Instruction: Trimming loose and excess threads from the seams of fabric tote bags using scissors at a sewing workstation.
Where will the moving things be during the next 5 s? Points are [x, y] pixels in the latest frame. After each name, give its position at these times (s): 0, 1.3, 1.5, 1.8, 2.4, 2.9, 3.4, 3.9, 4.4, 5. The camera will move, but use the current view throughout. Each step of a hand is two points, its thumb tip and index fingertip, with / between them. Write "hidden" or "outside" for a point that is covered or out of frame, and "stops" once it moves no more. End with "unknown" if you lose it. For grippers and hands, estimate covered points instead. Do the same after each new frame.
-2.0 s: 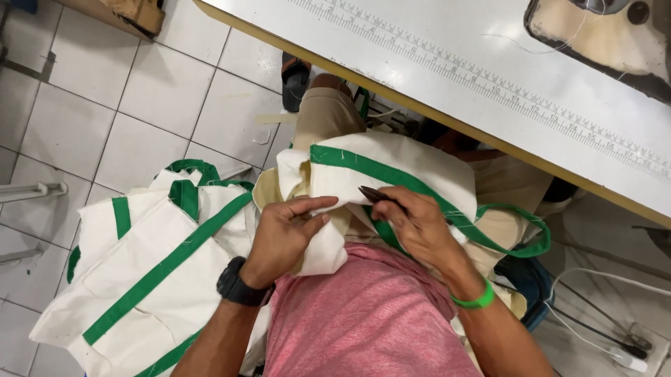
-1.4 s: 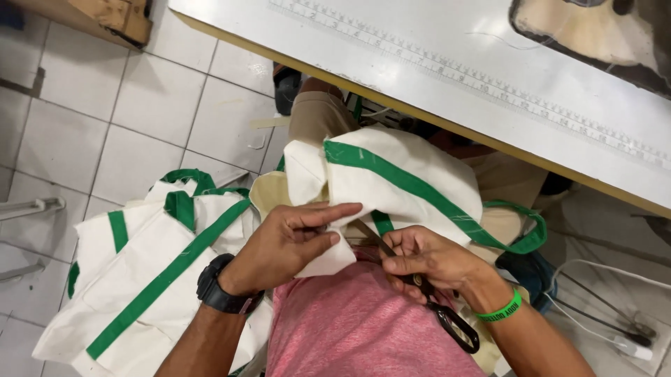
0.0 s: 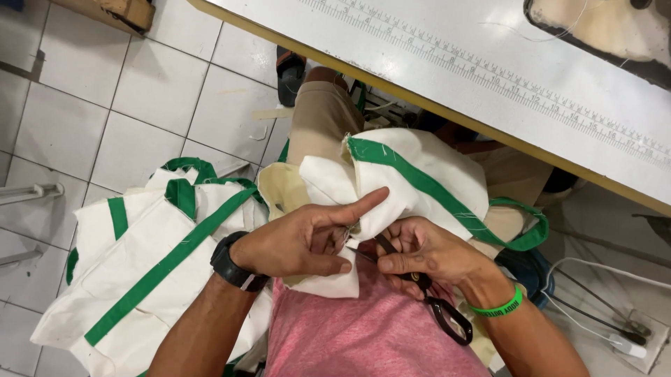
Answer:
white tote bag with green straps and cream lining: [393, 188] [388, 192] [368, 188] [382, 195] [383, 242] [400, 240] [405, 266] [443, 265] [428, 251] [417, 208]
black scissors: [417, 279] [411, 231] [407, 215] [423, 231] [397, 176] [395, 187] [465, 355] [526, 356] [496, 337] [489, 297]
left hand: [353, 261]/[386, 201] [333, 276]/[371, 204] [316, 259]/[360, 203] [319, 202]/[321, 153] [310, 228]/[307, 196] [341, 207]/[340, 199] [339, 170]/[343, 183] [354, 213]/[349, 184] [338, 189]/[354, 198] [318, 151]/[290, 126]
right hand: [370, 272]/[382, 269] [371, 255]/[359, 168] [377, 216]/[387, 220] [400, 233]/[393, 231] [374, 190]/[376, 144] [383, 198]/[380, 187] [458, 370]/[435, 351] [493, 339]/[496, 328] [488, 331]/[478, 325] [447, 285]/[458, 273]

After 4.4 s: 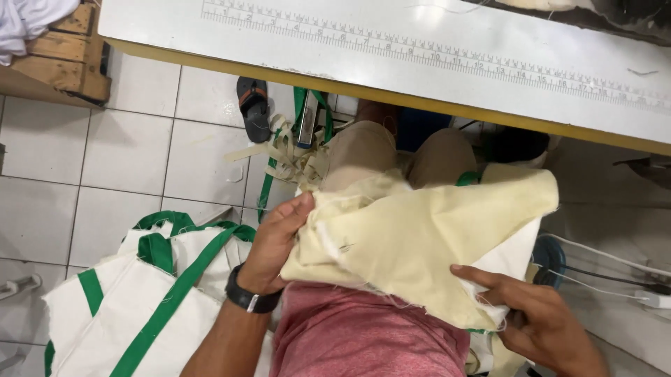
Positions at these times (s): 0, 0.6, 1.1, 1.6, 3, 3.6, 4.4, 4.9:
white tote bag with green straps and cream lining: [419, 241] [399, 200] [396, 191] [421, 199] [413, 169] [422, 174] [422, 172] [414, 173]
black scissors: [516, 317] [496, 274] [493, 262] [544, 210] [425, 265] [426, 262] stops
left hand: [311, 198]/[330, 204] [282, 164]/[248, 146] [343, 200]/[329, 191] [356, 169]/[348, 160] [359, 210]/[384, 185] [373, 230]/[415, 211] [370, 238]/[421, 197] [372, 237]/[401, 183]
right hand: [506, 314]/[493, 308] [449, 273]/[457, 257] [443, 256]/[469, 259] [488, 189]/[498, 185] [388, 241]/[403, 249] [386, 232]/[386, 246] [386, 233]/[387, 247] [385, 246]/[397, 248]

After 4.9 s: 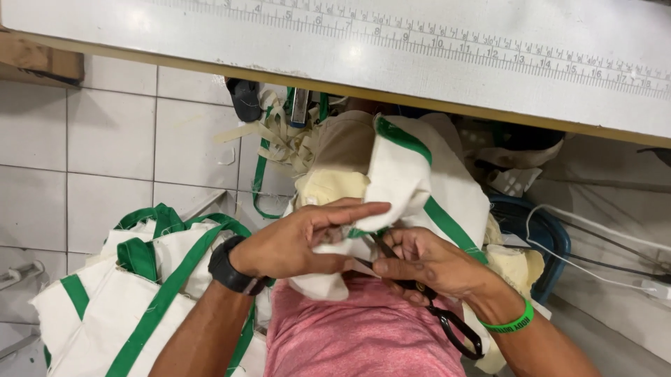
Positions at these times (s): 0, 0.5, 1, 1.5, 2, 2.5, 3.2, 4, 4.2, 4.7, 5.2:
white tote bag with green straps and cream lining: [404, 194] [393, 191] [394, 191] [385, 195] [386, 199] [389, 195] [394, 193] [394, 197] stops
black scissors: [419, 287] [415, 279] [413, 279] [408, 286] [411, 285] [405, 280] [409, 278] [424, 289] [413, 288] [406, 296] [407, 295]
left hand: [355, 267]/[388, 206] [322, 229]/[338, 220] [318, 221]/[334, 214] [341, 258]/[366, 233] [347, 271]/[384, 244] [342, 283]/[379, 218] [349, 285]/[358, 181] [307, 247]/[336, 226] [325, 249]/[345, 237] [338, 269]/[364, 239] [350, 277]/[376, 233]
right hand: [371, 270]/[386, 271] [367, 245]/[381, 249] [364, 251]/[379, 251] [359, 267]/[386, 284] [360, 261]/[336, 233] [357, 257]/[394, 279] [364, 252]/[370, 252] [374, 271]/[397, 268] [365, 266]/[389, 264] [353, 276]/[357, 276] [356, 270]/[334, 268]

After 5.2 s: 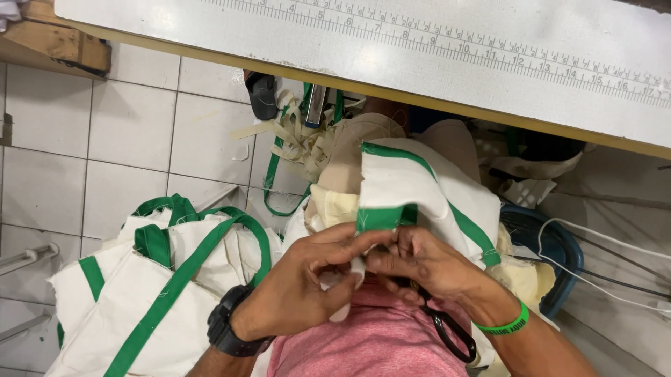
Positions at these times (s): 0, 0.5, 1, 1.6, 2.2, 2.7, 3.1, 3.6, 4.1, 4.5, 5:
white tote bag with green straps and cream lining: [409, 199] [410, 200] [400, 203] [374, 200] [397, 213] [394, 209] [399, 205] [396, 205] stops
black scissors: [417, 293] [418, 290] [425, 281] [401, 230] [414, 269] [423, 297] [409, 296] [406, 301] [417, 300] [423, 300] [412, 303]
left hand: [363, 271]/[391, 229] [351, 288]/[384, 219] [349, 273]/[341, 191] [324, 261]/[321, 264] [332, 249]/[344, 237] [331, 255]/[342, 234] [338, 271]/[362, 241] [344, 286]/[371, 251] [337, 274]/[350, 227] [335, 257]/[340, 245] [335, 269]/[354, 242]
right hand: [368, 266]/[346, 262] [367, 268]/[375, 278] [383, 271]/[391, 273] [364, 249]/[370, 240] [438, 229]/[421, 231] [375, 279]/[395, 270] [360, 274]/[369, 274] [351, 277]/[382, 304] [370, 281]/[381, 276] [379, 277]/[391, 275] [363, 282]/[376, 279]

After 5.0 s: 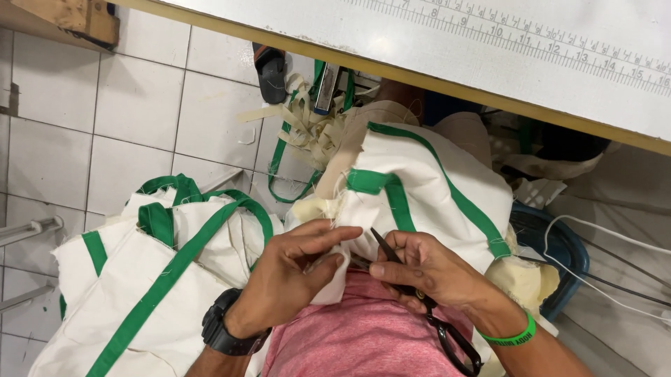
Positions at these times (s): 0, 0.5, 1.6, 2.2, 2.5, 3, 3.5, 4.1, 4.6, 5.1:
white tote bag with green straps and cream lining: [409, 199] [412, 198] [400, 214] [410, 227] [420, 244] [451, 214] [429, 227] [437, 212] [423, 183] [424, 189]
black scissors: [419, 295] [413, 294] [464, 234] [520, 271] [526, 298] [591, 363] [510, 314] [552, 243] [569, 249] [492, 292]
left hand: [342, 256]/[364, 229] [352, 264]/[379, 242] [373, 294]/[410, 276] [384, 288]/[394, 276] [347, 207]/[333, 195] [343, 211]/[339, 168] [340, 221]/[354, 198] [376, 216]/[392, 205] [285, 138]/[278, 107] [375, 259]/[369, 229]
right hand: [370, 271]/[384, 269] [359, 265]/[359, 273] [434, 229]/[449, 182] [481, 246]/[475, 237] [494, 293]/[481, 293] [546, 336]/[540, 358] [477, 315]/[476, 326] [519, 231]/[531, 214] [562, 205]/[562, 208] [413, 296]/[422, 257]

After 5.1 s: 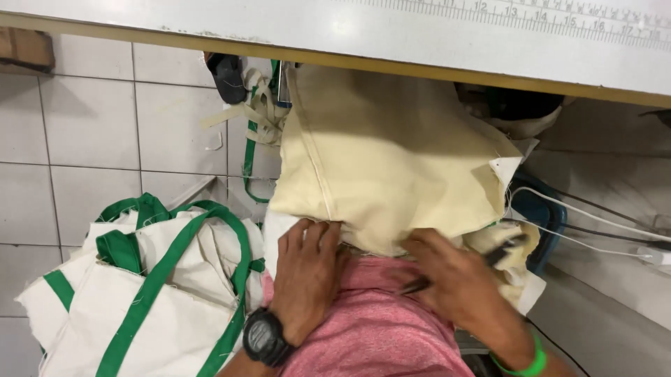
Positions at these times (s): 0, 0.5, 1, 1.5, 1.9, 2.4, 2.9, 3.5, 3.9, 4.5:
white tote bag with green straps and cream lining: [388, 173] [385, 162] [379, 153] [359, 188] [353, 175] [350, 170] [354, 164] [351, 191] [373, 182] [396, 180]
black scissors: [467, 267] [429, 241] [393, 225] [485, 264] [413, 237] [393, 173] [395, 206] [391, 143] [465, 219] [479, 189]
left hand: [348, 251]/[338, 223] [327, 244]/[328, 237] [335, 228]/[324, 220] [382, 307]/[351, 305] [304, 242]/[296, 252] [323, 252]/[340, 258] [325, 246]/[345, 247] [353, 240]/[354, 236] [364, 239]/[371, 219] [390, 239]/[407, 217]
right hand: [390, 283]/[396, 242] [355, 266]/[353, 209] [353, 227]/[353, 218] [402, 289]/[394, 285] [364, 246]/[370, 242] [344, 208]/[370, 185] [349, 254]/[376, 214] [325, 163]/[375, 107] [421, 241]/[427, 225] [425, 180]/[445, 143]

